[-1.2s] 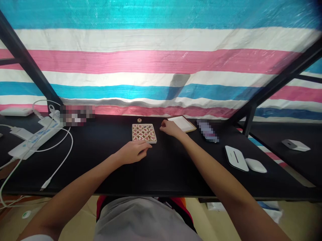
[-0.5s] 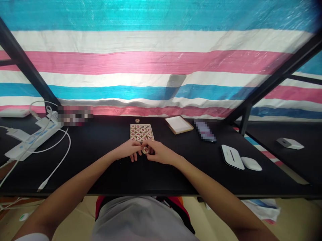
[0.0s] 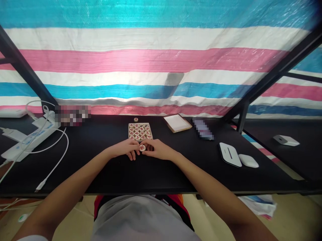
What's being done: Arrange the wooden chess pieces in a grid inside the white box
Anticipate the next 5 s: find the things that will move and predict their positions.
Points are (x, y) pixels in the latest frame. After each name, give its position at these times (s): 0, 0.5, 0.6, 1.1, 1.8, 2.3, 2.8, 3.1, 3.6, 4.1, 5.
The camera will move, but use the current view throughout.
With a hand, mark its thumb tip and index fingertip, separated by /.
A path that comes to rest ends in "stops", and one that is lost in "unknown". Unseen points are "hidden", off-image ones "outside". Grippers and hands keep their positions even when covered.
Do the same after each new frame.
round wooden chess piece with red character: (142, 147) (141, 148) (141, 149) (143, 145) (143, 148) (143, 148) (143, 148) (141, 147) (142, 146) (144, 143) (148, 139)
left hand: (143, 149)/(140, 152) (142, 147)/(140, 150) (142, 147)/(140, 150) (142, 140)/(140, 154) (144, 147)/(141, 151) (144, 143)/(140, 152) (145, 149)/(144, 151) (144, 150)/(144, 149) (144, 152)/(144, 146) (142, 148)/(143, 143) (143, 146)/(140, 148)
right hand: (144, 153)/(140, 148) (143, 148)/(144, 151) (143, 149)/(145, 152) (145, 149)/(145, 148) (143, 154)/(145, 153) (143, 152)/(145, 151) (144, 151)/(143, 148) (145, 152)/(141, 146) (145, 148)/(142, 145) (145, 148)/(143, 143) (147, 144)/(146, 139)

